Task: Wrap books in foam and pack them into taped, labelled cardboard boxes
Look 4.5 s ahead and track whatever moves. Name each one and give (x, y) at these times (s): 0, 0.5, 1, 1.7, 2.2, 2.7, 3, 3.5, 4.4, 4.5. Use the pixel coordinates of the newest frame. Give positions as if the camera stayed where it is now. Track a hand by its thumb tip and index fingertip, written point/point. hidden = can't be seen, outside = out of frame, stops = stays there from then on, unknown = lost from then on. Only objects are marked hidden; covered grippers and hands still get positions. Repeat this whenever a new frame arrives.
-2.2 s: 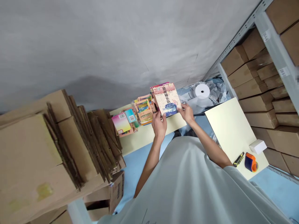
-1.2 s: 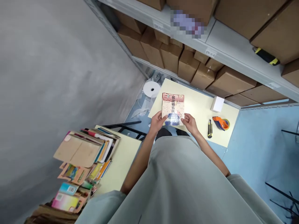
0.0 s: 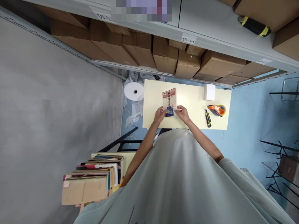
pink illustrated book: (170, 103) (175, 106) (180, 106) (181, 115) (177, 114) (177, 113) (191, 108) (183, 114) (184, 110) (182, 112)
left hand: (167, 109)/(164, 107) (164, 115)/(162, 110) (180, 119)/(175, 112) (174, 124)/(171, 113) (171, 123)/(168, 113) (172, 123)/(169, 113) (193, 134)/(189, 118) (178, 120)/(175, 112) (172, 118)/(166, 107) (169, 115)/(166, 107)
right hand: (173, 109)/(175, 108) (190, 112)/(188, 111) (181, 115)/(183, 105) (200, 112)/(196, 111) (205, 110)/(204, 117) (192, 116)/(194, 109) (184, 120)/(183, 112) (190, 115)/(189, 111) (192, 116)/(191, 109) (193, 114)/(190, 108)

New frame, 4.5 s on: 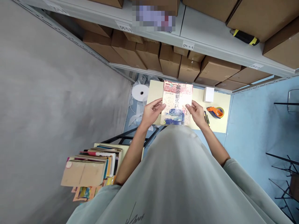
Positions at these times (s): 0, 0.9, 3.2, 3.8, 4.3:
pink illustrated book: (177, 104) (167, 102) (161, 94) stops
white foam wrap roll: (141, 93) (141, 93) (141, 93) (127, 89) (133, 88)
left hand: (165, 105)/(164, 100) (164, 105)/(162, 101) (140, 108)/(140, 108) (127, 105)/(131, 101) (119, 92)/(126, 94)
right hand: (186, 105)/(185, 102) (176, 110)/(179, 104) unknown

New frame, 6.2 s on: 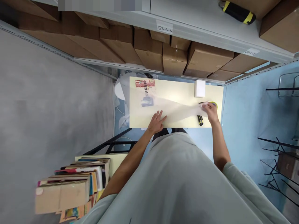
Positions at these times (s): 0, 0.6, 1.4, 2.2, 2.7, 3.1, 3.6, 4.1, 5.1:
pink illustrated book: (146, 93) (146, 93) (161, 91) (184, 90) (180, 107) (181, 108) (181, 108) (179, 109) (166, 109)
left hand: (161, 123)/(166, 116) (149, 118)/(145, 111) (148, 115)/(141, 104) (157, 112)/(151, 103) (164, 113)/(158, 104) (173, 116)/(173, 111) (173, 116)/(173, 110) (173, 118)/(174, 111) (156, 109)/(158, 111)
right hand: (203, 109)/(203, 109) (191, 110)/(192, 112) unknown

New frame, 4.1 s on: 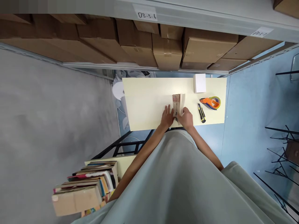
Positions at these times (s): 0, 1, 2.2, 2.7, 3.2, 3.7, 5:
pink illustrated book: (178, 107) (166, 108) (167, 105) (170, 106) (176, 105) (182, 103) (168, 101)
left hand: (174, 117)/(174, 109) (155, 109)/(157, 111) (157, 108)/(158, 105) (162, 113)/(162, 106) (148, 110)/(146, 102) (155, 112)/(154, 107) (159, 109)/(157, 102)
right hand: (178, 113)/(182, 113) (169, 108)/(175, 108) (159, 109)/(162, 106) (173, 110)/(179, 112) unknown

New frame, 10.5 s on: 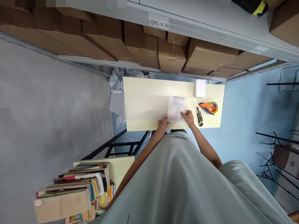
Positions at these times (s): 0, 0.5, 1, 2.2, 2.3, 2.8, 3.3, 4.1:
yellow and black utility knife: (199, 116) (199, 116) (199, 114) (166, 102) (166, 103) (167, 108) (171, 126) (197, 113)
left hand: (170, 117)/(167, 115) (170, 120)/(170, 121) (170, 117)/(172, 110) (164, 97)/(164, 98) (164, 97)/(164, 98) (164, 97)/(164, 98) (164, 97)/(164, 97) (158, 116)/(160, 114)
right hand: (182, 113)/(185, 112) (186, 111)/(187, 109) (199, 117)/(200, 114) (166, 106)/(168, 102) (166, 106)/(168, 102) (167, 113)/(169, 108) (170, 133)/(172, 126) (197, 116)/(197, 114)

